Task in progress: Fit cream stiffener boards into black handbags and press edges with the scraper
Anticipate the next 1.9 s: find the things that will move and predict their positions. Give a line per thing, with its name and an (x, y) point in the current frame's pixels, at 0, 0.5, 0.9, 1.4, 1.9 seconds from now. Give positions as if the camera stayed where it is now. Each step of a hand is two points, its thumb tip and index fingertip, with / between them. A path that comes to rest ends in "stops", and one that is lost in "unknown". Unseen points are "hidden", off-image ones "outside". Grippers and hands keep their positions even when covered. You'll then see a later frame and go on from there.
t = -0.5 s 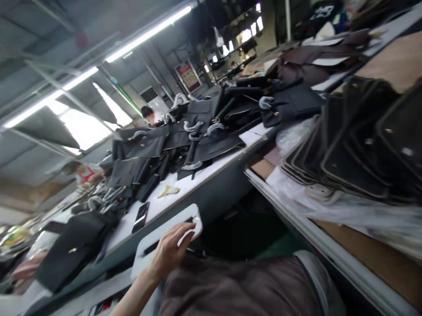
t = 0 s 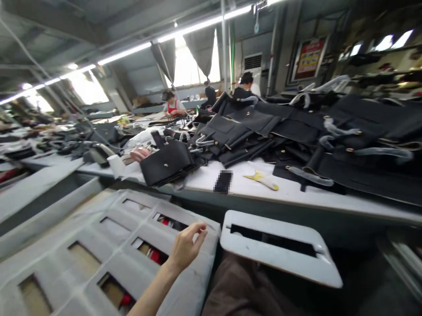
left hand: (204, 234)/(206, 231) (152, 198)/(155, 198) (191, 178)/(193, 177) (203, 169)/(203, 169) (205, 170)/(204, 169)

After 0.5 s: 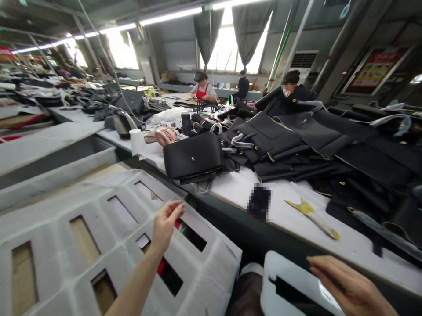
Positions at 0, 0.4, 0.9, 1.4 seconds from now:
left hand: (180, 205)/(180, 203) (233, 193)/(233, 190) (239, 178)/(238, 176) (240, 180)/(239, 178)
right hand: (318, 280)/(312, 264) (294, 206)/(289, 200) (266, 157)/(262, 143) (266, 159)/(261, 142)

